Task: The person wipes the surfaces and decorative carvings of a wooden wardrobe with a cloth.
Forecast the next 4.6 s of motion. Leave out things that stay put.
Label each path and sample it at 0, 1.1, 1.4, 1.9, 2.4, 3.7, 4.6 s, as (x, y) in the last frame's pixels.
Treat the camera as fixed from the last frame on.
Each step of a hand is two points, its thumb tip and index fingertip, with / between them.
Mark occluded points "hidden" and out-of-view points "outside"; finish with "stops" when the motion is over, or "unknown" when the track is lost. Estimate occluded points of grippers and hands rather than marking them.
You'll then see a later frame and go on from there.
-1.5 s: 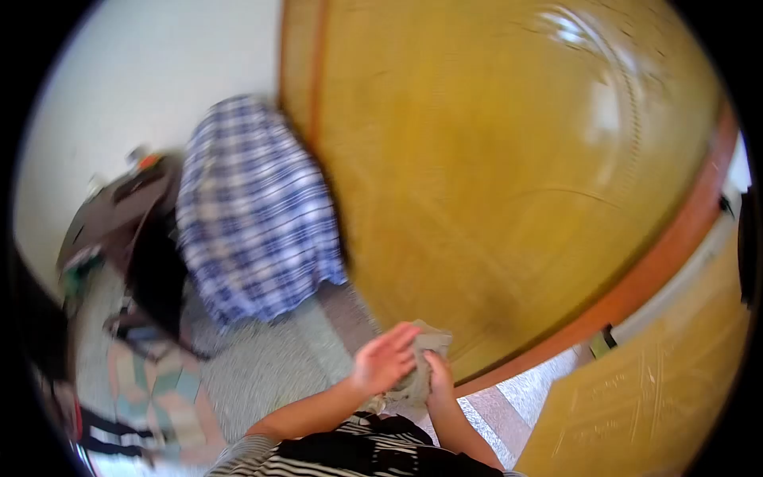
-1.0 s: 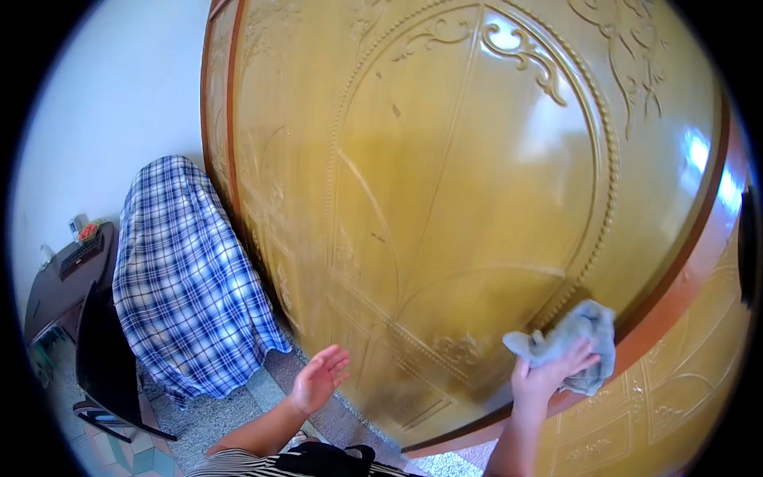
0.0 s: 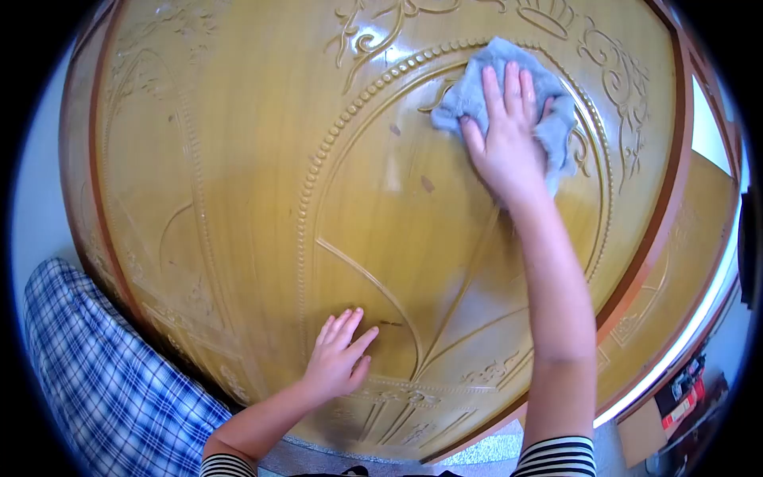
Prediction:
gray cleaning cloth: (505, 105) (402, 172) (406, 160) (435, 146) (445, 133) (459, 137) (516, 145)
left hand: (366, 358)/(375, 332) (352, 355)/(367, 331) (349, 357)/(364, 333) (340, 367)/(353, 346) (351, 390)/(363, 369) (361, 352)/(378, 330) (353, 309)/(369, 281)
right hand: (473, 126)/(489, 75) (368, 218)/(371, 151) (368, 202)/(380, 139) (387, 170)/(395, 114) (409, 162)/(405, 109) (431, 157)/(428, 98) (473, 137)/(503, 97)

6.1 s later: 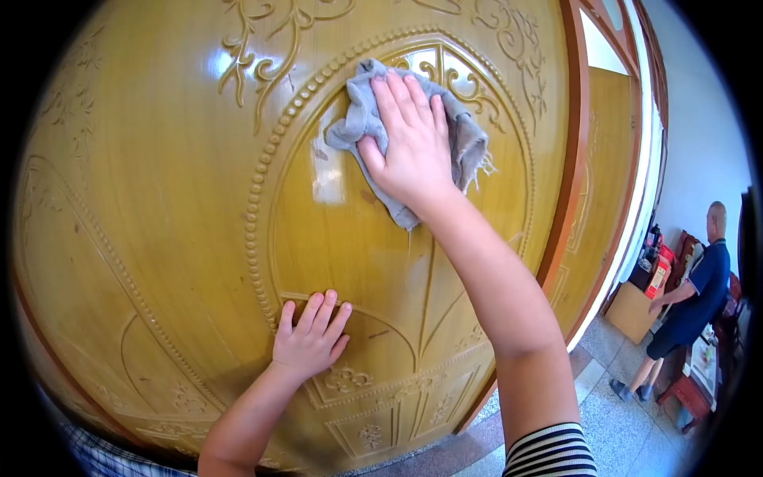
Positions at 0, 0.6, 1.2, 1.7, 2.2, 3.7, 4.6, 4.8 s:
gray cleaning cloth: (408, 136) (408, 130) (401, 148) (390, 142) (378, 153) outside outside outside
right hand: (364, 136)/(378, 81) (374, 122)/(380, 73) (370, 153)/(380, 97) (348, 148)/(347, 95) (340, 163)/(336, 112) outside/(464, 472) unknown

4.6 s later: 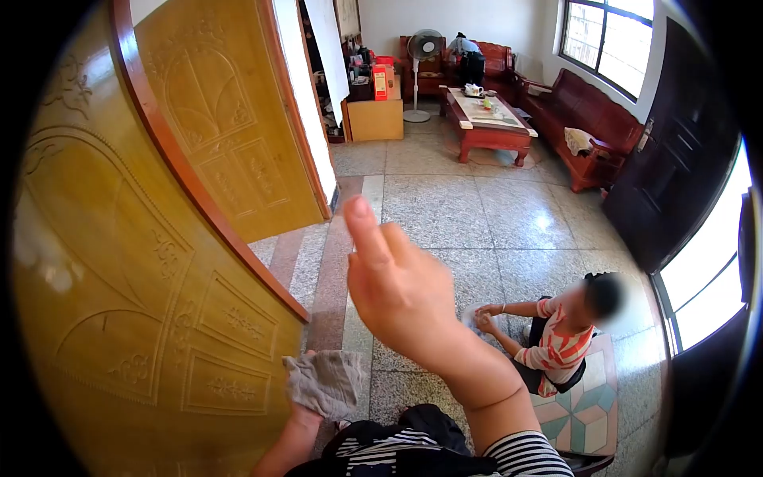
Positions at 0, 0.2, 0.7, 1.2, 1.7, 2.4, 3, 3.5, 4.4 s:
gray cleaning cloth: (325, 383) (327, 378) (354, 359) (368, 352) (370, 353) (374, 363) (366, 378) (352, 380) (361, 370)
left hand: (288, 359)/(314, 353) (292, 350)/(323, 347) (333, 327)/(360, 327) (337, 322)/(363, 322) (351, 322)/(380, 324) (345, 333)/(377, 330) (336, 353)/(364, 348) (325, 365)/(350, 352) (318, 354)/(352, 327)
right hand: (360, 263)/(354, 192) (406, 239)/(421, 167) (532, 232)/(579, 187) (540, 257)/(568, 216) (576, 284)/(611, 254) (529, 324)/(560, 293) (457, 354)/(467, 319) (389, 392)/(378, 375) (397, 356)/(386, 344)

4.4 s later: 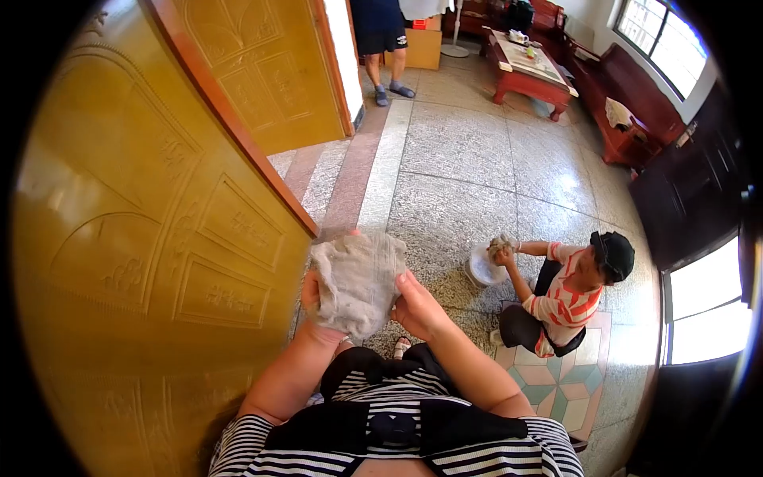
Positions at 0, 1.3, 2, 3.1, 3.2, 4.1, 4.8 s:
gray cleaning cloth: (356, 284) (309, 293) (211, 286) (70, 214) (74, 179) (62, 248) (46, 248)
left hand: (312, 261)/(353, 236) (283, 286)/(300, 276) (202, 292)/(205, 281) (136, 309)/(129, 302) (131, 307)/(124, 299) (128, 323)/(121, 316) (130, 317)/(124, 310)
right hand: (396, 275)/(388, 262) (306, 292)/(312, 264) (205, 280)/(203, 256) (83, 234)/(63, 237) (79, 202)/(60, 196) (71, 260)/(54, 273) (58, 256)/(46, 271)

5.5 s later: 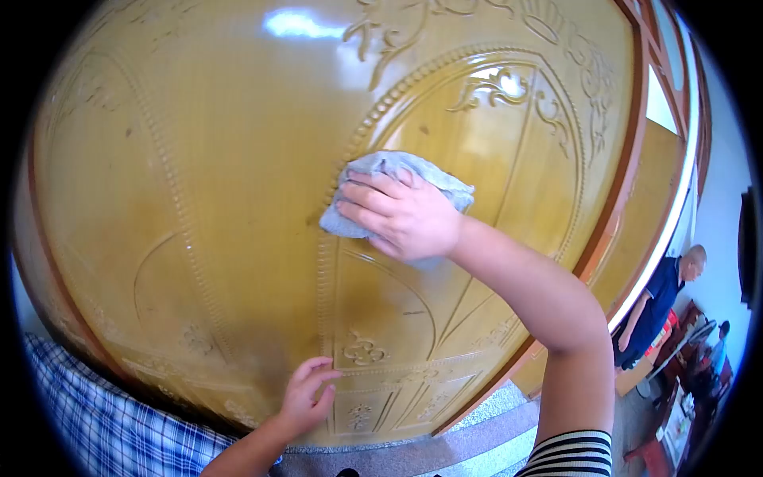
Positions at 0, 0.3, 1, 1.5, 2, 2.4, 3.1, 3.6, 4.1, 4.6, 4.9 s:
gray cleaning cloth: (396, 194) (527, 102) (383, 216) (356, 281) (353, 334) (358, 394) (493, 420) (472, 427) (451, 422) (408, 357) (348, 269)
left hand: (331, 388)/(336, 375) (337, 390)/(343, 378) (349, 402)/(354, 389) (325, 422)/(329, 410) (311, 428)/(315, 417) (324, 427)/(327, 414) (400, 420)/(411, 408) (456, 410)/(457, 409) (449, 425)/(443, 409) (335, 415)/(342, 397) (264, 371)/(270, 364)
right hand: (385, 209)/(360, 180) (523, 81)/(527, 59) (360, 233)/(340, 205) (356, 297)/(328, 286) (349, 356)/(331, 345) (358, 406)/(342, 393) (518, 414)/(508, 403) (504, 418)/(480, 409) (458, 419)/(461, 403) (414, 363)/(427, 340) (335, 290)/(350, 267)

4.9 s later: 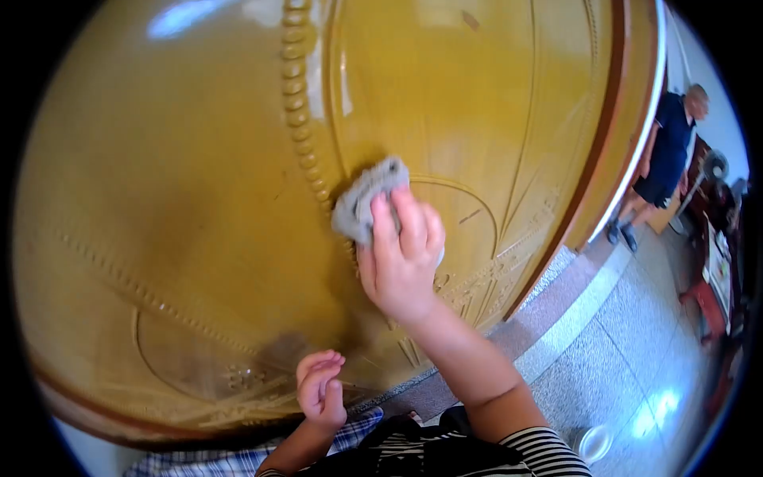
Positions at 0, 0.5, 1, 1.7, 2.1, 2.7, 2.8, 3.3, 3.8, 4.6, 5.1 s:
gray cleaning cloth: (377, 205) (431, 317) (430, 302) (442, 293) (413, 300) (449, 292) (446, 297) (438, 291) (436, 334) (460, 297) (432, 323)
left hand: (337, 380)/(339, 368) (355, 367)/(358, 356) (378, 371)/(385, 356) (382, 362)/(389, 350) (381, 365)/(389, 352) (374, 367)/(381, 354) (374, 369)/(382, 356) (371, 371)/(379, 358) (398, 365)/(408, 353) (372, 370)/(380, 358) (375, 369)/(383, 358)
right hand: (371, 240)/(379, 202) (424, 331)/(433, 309) (424, 317)/(425, 296) (427, 303)/(428, 279) (407, 313)/(407, 293) (441, 303)/(449, 279) (435, 308)/(445, 283) (434, 303)/(446, 274) (451, 320)/(449, 300) (450, 299)/(460, 283) (427, 297)/(432, 290)

